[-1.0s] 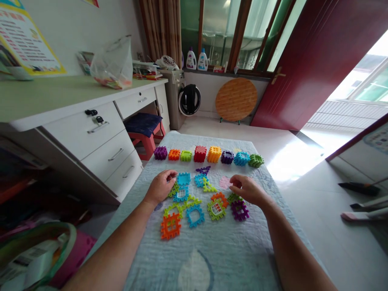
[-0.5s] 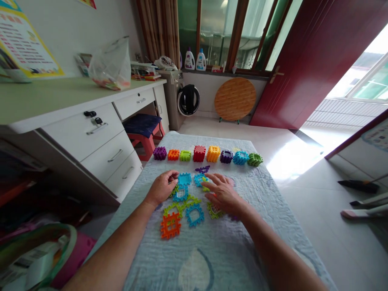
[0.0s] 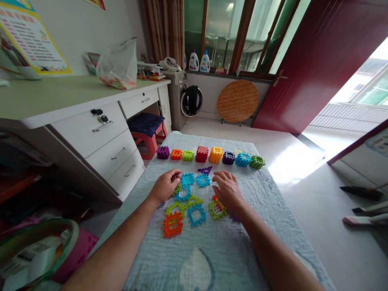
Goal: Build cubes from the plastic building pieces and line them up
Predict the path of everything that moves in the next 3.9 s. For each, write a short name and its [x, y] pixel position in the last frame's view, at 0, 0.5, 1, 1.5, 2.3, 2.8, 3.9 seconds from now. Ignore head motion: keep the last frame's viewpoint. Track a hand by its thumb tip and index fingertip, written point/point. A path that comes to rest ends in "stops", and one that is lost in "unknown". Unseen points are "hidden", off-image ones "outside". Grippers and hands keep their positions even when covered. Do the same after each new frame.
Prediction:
light blue square piece: [203, 180] [207, 184] [207, 183] [213, 183] [205, 185] [201, 186] [211, 183]
light blue solid square piece: [187, 179] [187, 179] [187, 179] [187, 179] [193, 177] [200, 183] [211, 181]
right hand: [215, 186]/[211, 182] [211, 189]/[207, 188] [209, 188]/[208, 186] [214, 184]/[213, 177] [199, 179]/[193, 175] [197, 194]/[199, 177] [208, 187]/[213, 179]

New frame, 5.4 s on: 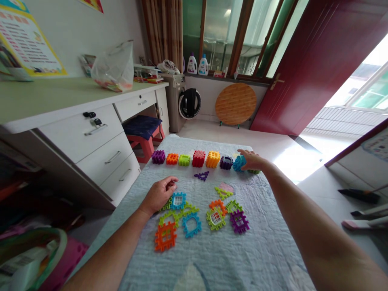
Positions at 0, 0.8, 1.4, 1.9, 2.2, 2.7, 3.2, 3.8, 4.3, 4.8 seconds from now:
green square window piece: [233, 208] [233, 208] [233, 208] [233, 208] [233, 206] [237, 190] [239, 193] stops
lime square with white lattice: [216, 218] [216, 218] [216, 218] [216, 218] [216, 218] [216, 218] [216, 218] [216, 218] [209, 204] [203, 208]
left hand: [177, 185]/[179, 182] [177, 186]/[179, 182] [177, 186]/[179, 182] [177, 186]/[178, 182] [176, 186]/[178, 182] [177, 186]/[178, 182] [176, 187]/[178, 182] [176, 187]/[179, 182] [176, 186]/[178, 182] [172, 201]/[177, 191]
right hand: [243, 168]/[236, 152] [241, 169]/[234, 153] [241, 167]/[236, 147] [235, 201]/[234, 199] [231, 213]/[229, 201] [235, 188]/[233, 185] [244, 182]/[241, 181] [218, 229]/[211, 214] [219, 197]/[215, 190] [192, 228]/[184, 222]

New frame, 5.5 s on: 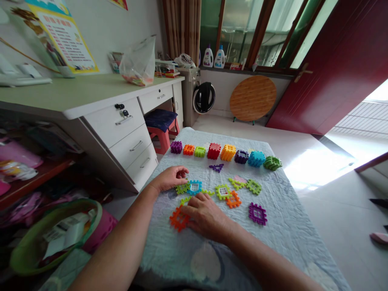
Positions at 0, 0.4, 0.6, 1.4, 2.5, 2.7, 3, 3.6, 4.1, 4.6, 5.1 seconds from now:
green square window piece: [253, 187] [253, 187] [253, 187] [253, 187] [253, 187] [253, 187] hidden hidden hidden [253, 184] [249, 179]
green square window piece: [182, 188] [184, 186] [188, 186] [189, 186] stops
lime square with white lattice: [223, 192] [223, 192] [223, 192] [223, 192] [221, 191] [219, 186] [205, 168] [199, 151] stops
lime square frame piece: [186, 202] [196, 205] [213, 192] [224, 191] [221, 191] [220, 186] [206, 167] [199, 150] stops
left hand: [187, 181]/[189, 174] [187, 180]/[190, 175] [189, 179]/[191, 175] [190, 176]/[192, 173] [190, 177]/[192, 174] [189, 177]/[192, 174] [188, 177]/[192, 174] [188, 177]/[191, 174] [190, 177]/[192, 174] [194, 196]/[198, 175] [191, 192]/[198, 172]
right hand: [185, 224]/[184, 217] [203, 199]/[194, 191] [217, 183]/[212, 178] [226, 198]/[218, 182] [224, 202]/[217, 188] [220, 195]/[214, 183] [205, 176]/[202, 162] [199, 153]/[200, 147] [206, 146]/[209, 137] [251, 188]/[251, 177] [247, 185]/[245, 171]

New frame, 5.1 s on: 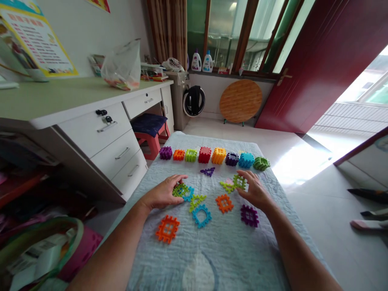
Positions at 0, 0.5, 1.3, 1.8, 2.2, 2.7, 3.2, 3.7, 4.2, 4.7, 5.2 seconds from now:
lime triangle piece: [228, 188] [228, 188] [228, 188] [228, 188] [228, 188] [228, 188] [228, 188] [228, 188] [228, 188] [228, 188] [239, 189]
green square window piece: [240, 182] [231, 186] [231, 186] [231, 186] [231, 186] [231, 187] [231, 187] [268, 161] [263, 162] stops
green square window piece: [180, 190] [185, 176] [217, 185] [240, 177] [233, 184] [232, 185] [232, 185] [269, 159] [263, 160] stops
left hand: [182, 200]/[188, 178] [185, 177]/[188, 171] [199, 192]/[202, 175] [183, 175]/[182, 171] stops
right hand: [238, 188]/[236, 173] [239, 180]/[237, 173] [217, 191]/[215, 175] [239, 185]/[236, 171] [230, 190]/[231, 180] [229, 192]/[228, 181] [229, 193]/[228, 181] [266, 163]/[267, 156] [262, 166]/[259, 155] [261, 168]/[263, 154] [244, 194]/[235, 187]

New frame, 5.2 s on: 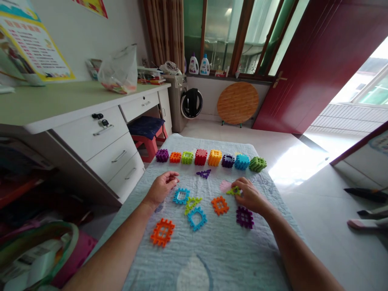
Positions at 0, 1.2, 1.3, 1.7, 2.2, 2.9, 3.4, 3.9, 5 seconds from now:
lime triangle piece: [234, 191] [224, 186] stops
lime triangle piece: [193, 204] [193, 204] [193, 204] [192, 198] [206, 198] [224, 177] [225, 186] stops
left hand: [179, 180]/[179, 175] [178, 207]/[188, 188] [179, 205]/[187, 189] [179, 201]/[186, 185] [182, 198]/[186, 184] [178, 187]/[183, 181] stops
right hand: [239, 195]/[231, 188] [218, 196]/[211, 192] [204, 203]/[197, 202] [201, 201]/[198, 202] [211, 193]/[206, 183] [224, 183]/[222, 175] [224, 190]/[221, 182] [232, 185]/[225, 184] [233, 187]/[229, 186]

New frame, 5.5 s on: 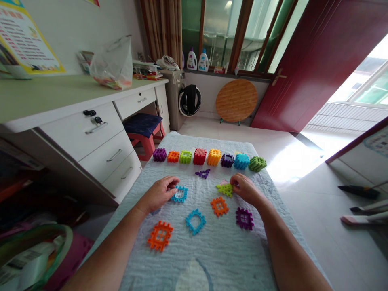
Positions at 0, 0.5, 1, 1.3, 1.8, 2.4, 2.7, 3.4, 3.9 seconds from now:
lime triangle piece: [225, 190] [225, 189] [224, 189] [223, 188] [197, 175] [183, 155] [183, 155] stops
lime triangle piece: [226, 188] [226, 187] [224, 186] [223, 186] [197, 173] [184, 153] stops
left hand: [177, 190]/[181, 183] [177, 190]/[181, 183] [177, 190]/[181, 183] [176, 190]/[181, 184] [176, 190]/[181, 183] [175, 190]/[180, 182] [175, 191]/[180, 182] [179, 196]/[183, 185] [180, 204]/[185, 186]
right hand: [236, 187]/[232, 186] [236, 189]/[226, 183] [233, 190]/[228, 187] [234, 191]/[229, 189] [205, 178]/[204, 178] [186, 157]/[187, 157] [187, 156]/[186, 157] [228, 169]/[226, 167] [233, 192]/[231, 191]

